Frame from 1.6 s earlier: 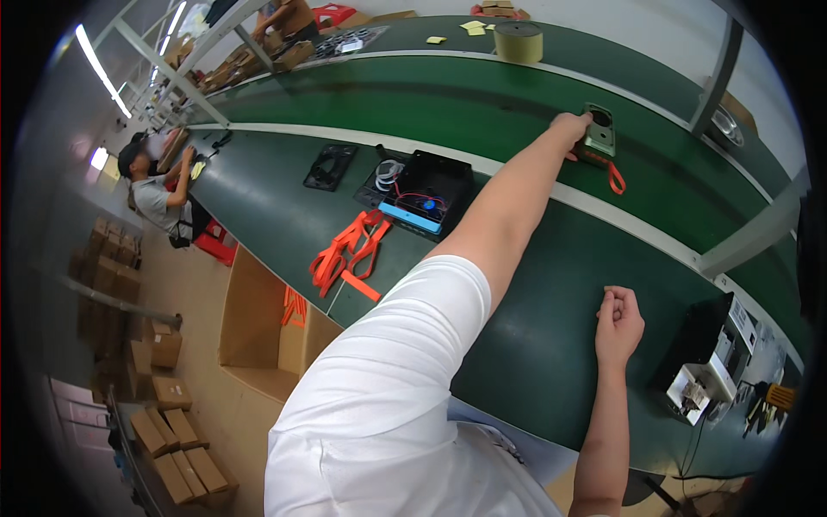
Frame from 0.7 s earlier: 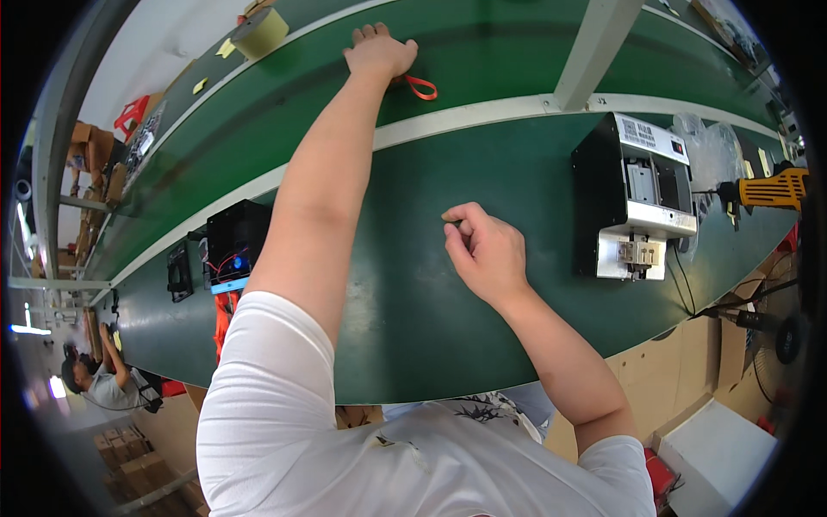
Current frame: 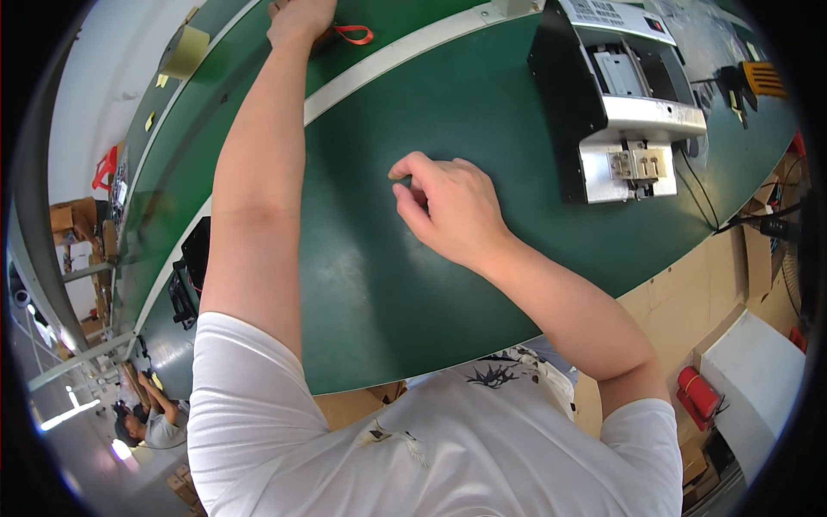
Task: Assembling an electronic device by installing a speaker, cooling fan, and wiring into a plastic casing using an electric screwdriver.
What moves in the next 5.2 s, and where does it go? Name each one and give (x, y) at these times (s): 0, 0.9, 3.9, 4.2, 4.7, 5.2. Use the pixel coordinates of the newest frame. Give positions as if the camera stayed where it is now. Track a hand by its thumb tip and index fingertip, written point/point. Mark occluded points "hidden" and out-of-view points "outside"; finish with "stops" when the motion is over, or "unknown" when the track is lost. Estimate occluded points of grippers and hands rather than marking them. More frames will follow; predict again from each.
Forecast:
green device with orange strap: (319, 37) outside stops
black plastic casing with blue panel: (198, 258) (198, 258) (198, 258) (214, 259) (225, 280) (256, 292)
left hand: outside (318, 78)/(308, 82) (136, 366)/(115, 348) (247, 256)/(185, 269) (266, 297)/(195, 290) (298, 319)/(222, 300)
right hand: (407, 189)/(410, 180) (396, 167)/(399, 157) unknown

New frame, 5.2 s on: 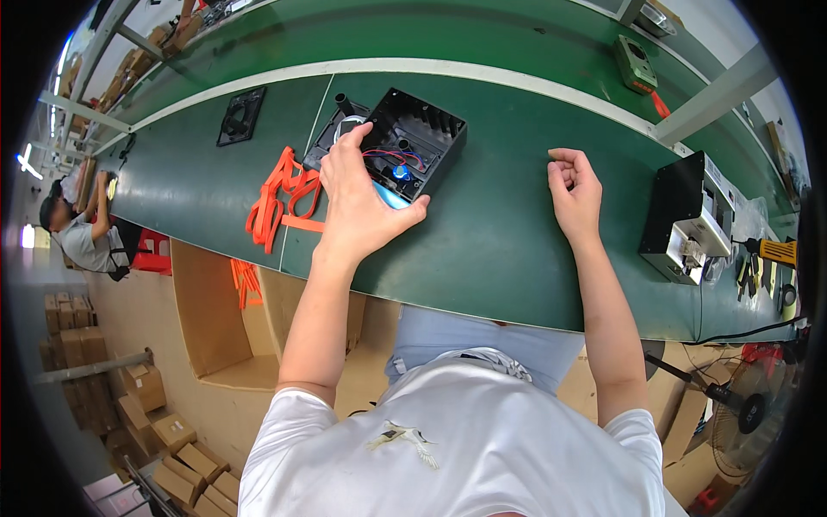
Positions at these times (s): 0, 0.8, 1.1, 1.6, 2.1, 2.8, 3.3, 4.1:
black plastic casing with blue panel: (412, 147) (418, 164) stops
left hand: (417, 201)/(368, 126) (394, 246)/(362, 225) (408, 227)/(390, 246) (408, 227)/(400, 235) (406, 224)/(397, 232) (470, 281)/(442, 288) (520, 257)/(498, 261) (522, 253)/(499, 258)
right hand: (552, 165)/(553, 155) (555, 165)/(555, 156) (553, 168)/(552, 160) (550, 165)/(548, 158) (551, 160)/(550, 155) (548, 162)/(546, 157) (534, 161)/(536, 156) (638, 171)/(649, 167)

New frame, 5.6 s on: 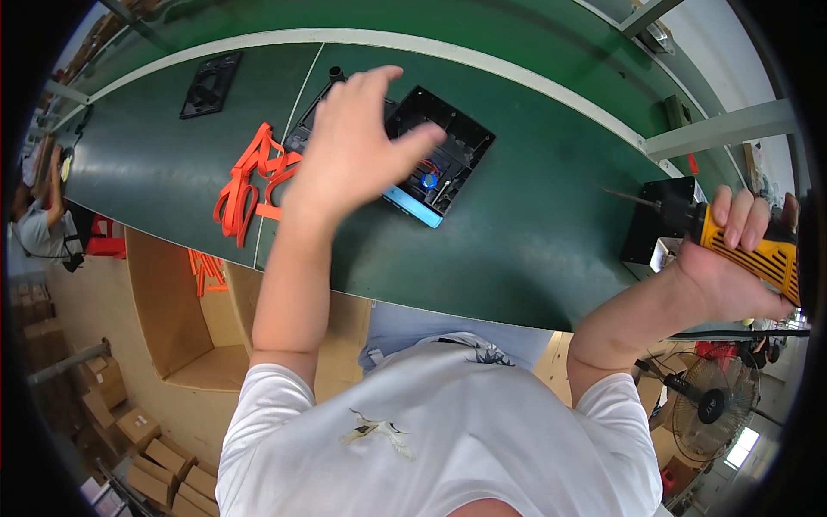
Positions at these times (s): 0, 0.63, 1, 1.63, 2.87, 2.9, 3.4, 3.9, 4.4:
black plastic casing with blue panel: (439, 155) (439, 155) (439, 155) (421, 151) (569, 280) (571, 280) (557, 273) (558, 268) (557, 266)
black panel with speaker: (314, 119) (314, 119) (340, 112) (339, 103) (468, 185) stops
yellow electric screwdriver: (743, 242) (742, 273) (743, 274) (745, 279) (736, 272) (737, 270) (717, 313) (700, 259) (678, 232)
left hand: (429, 133)/(393, 70) (321, 122)/(309, 78) (348, 136)/(339, 96) (342, 122)/(343, 91) (533, 251)/(539, 231) (538, 257)/(544, 240) (547, 232)/(569, 198) (551, 234)/(572, 206) (551, 234)/(570, 207)
right hand: (795, 290)/(781, 202) (765, 285)/(753, 246) (738, 269)/(736, 273) (416, 212)/(473, 124) (746, 268)/(747, 264) (754, 261)/(749, 251) (762, 345)/(748, 305) (765, 285)/(731, 250) (747, 281)/(720, 229)

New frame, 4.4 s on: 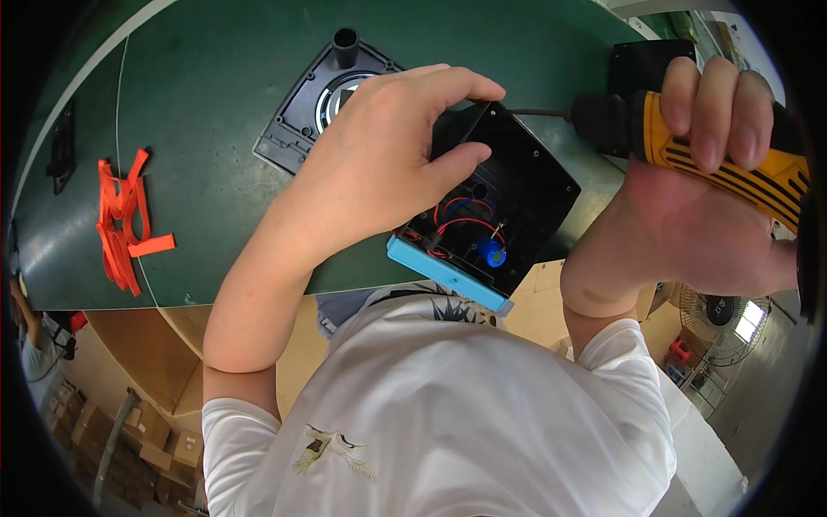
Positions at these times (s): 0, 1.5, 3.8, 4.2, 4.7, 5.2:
black plastic casing with blue panel: (488, 204) (488, 204) (481, 211) (483, 210) (499, 206) (506, 209)
yellow electric screwdriver: (711, 145) (694, 106) (709, 103) (709, 103) (706, 107) (708, 125)
left hand: (471, 148)/(497, 95) (472, 148)/(484, 101) (481, 130)/(488, 94) (483, 132)/(490, 93) (486, 121)/(484, 110) (487, 120)/(484, 105)

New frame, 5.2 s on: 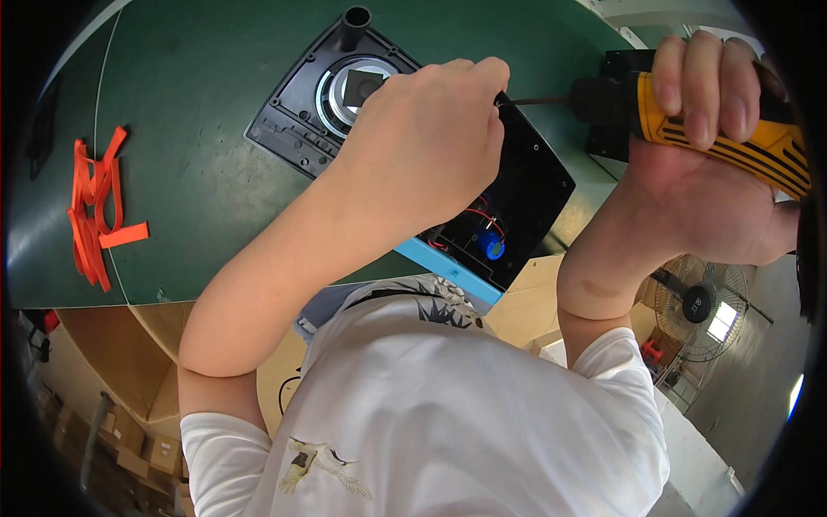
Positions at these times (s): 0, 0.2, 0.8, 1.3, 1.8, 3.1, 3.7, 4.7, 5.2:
black plastic casing with blue panel: (501, 202) (501, 202) (503, 200) (501, 201) hidden (495, 196) (492, 197) (476, 193) (476, 193)
yellow electric screwdriver: (704, 127) (706, 127) (712, 128) (712, 126) (710, 123) (734, 132) (749, 185) (749, 178) (749, 178)

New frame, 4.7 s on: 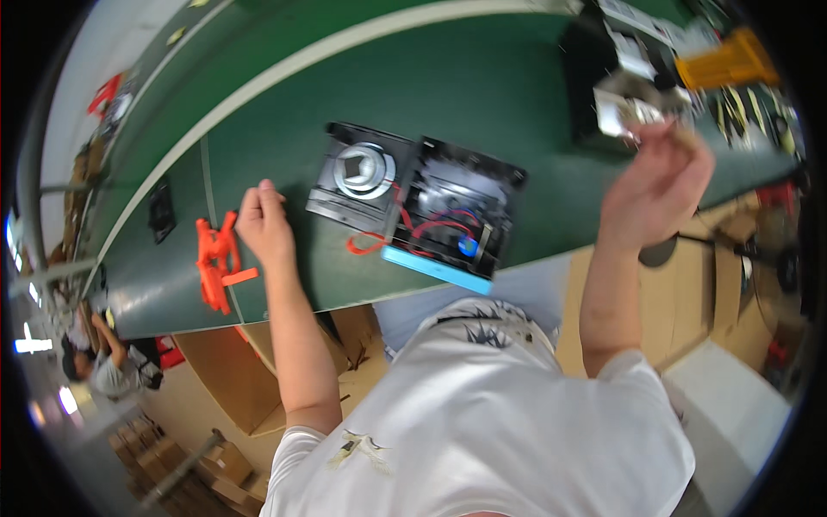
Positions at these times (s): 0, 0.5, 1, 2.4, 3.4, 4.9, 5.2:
left hand: (265, 183)/(278, 202) (303, 168)/(305, 186) (300, 159)/(304, 177) (309, 175)/(305, 197) (302, 170)/(296, 194) (309, 175)/(304, 198) (310, 174)/(304, 196)
right hand: (702, 160)/(674, 125) (549, 134)/(550, 138) (553, 114)/(558, 96) (529, 147)/(532, 148) (524, 147)/(528, 148) stops

